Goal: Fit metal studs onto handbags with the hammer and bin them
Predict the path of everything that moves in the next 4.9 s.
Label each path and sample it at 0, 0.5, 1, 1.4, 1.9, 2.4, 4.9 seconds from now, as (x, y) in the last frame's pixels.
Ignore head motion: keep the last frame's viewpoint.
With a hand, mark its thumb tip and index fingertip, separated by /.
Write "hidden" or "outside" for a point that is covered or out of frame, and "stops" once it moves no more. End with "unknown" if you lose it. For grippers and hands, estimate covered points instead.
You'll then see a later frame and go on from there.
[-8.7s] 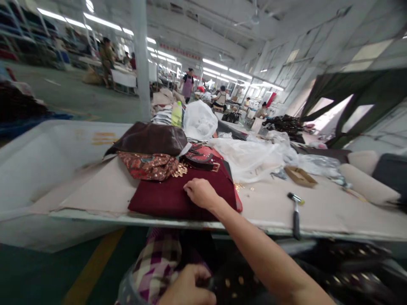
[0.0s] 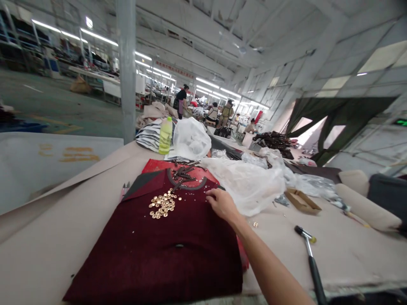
right hand: (209, 196)/(206, 194) (177, 185)/(176, 187) (155, 266)/(149, 268) outside outside outside unknown

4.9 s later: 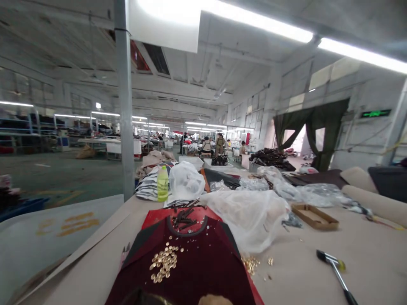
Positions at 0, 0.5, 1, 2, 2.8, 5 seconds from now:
hammer with black handle and yellow tip: (339, 278) (339, 278) (339, 278) outside outside (338, 302)

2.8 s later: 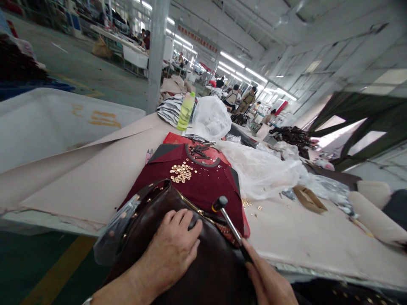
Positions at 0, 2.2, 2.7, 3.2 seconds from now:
brown leather handbag with patterned lining: (184, 254) hidden hidden outside
hammer with black handle and yellow tip: (235, 232) (297, 244) stops
right hand: (250, 272)/(242, 246) (260, 219)/(261, 220) (233, 209)/(230, 209) (232, 224)/(228, 214)

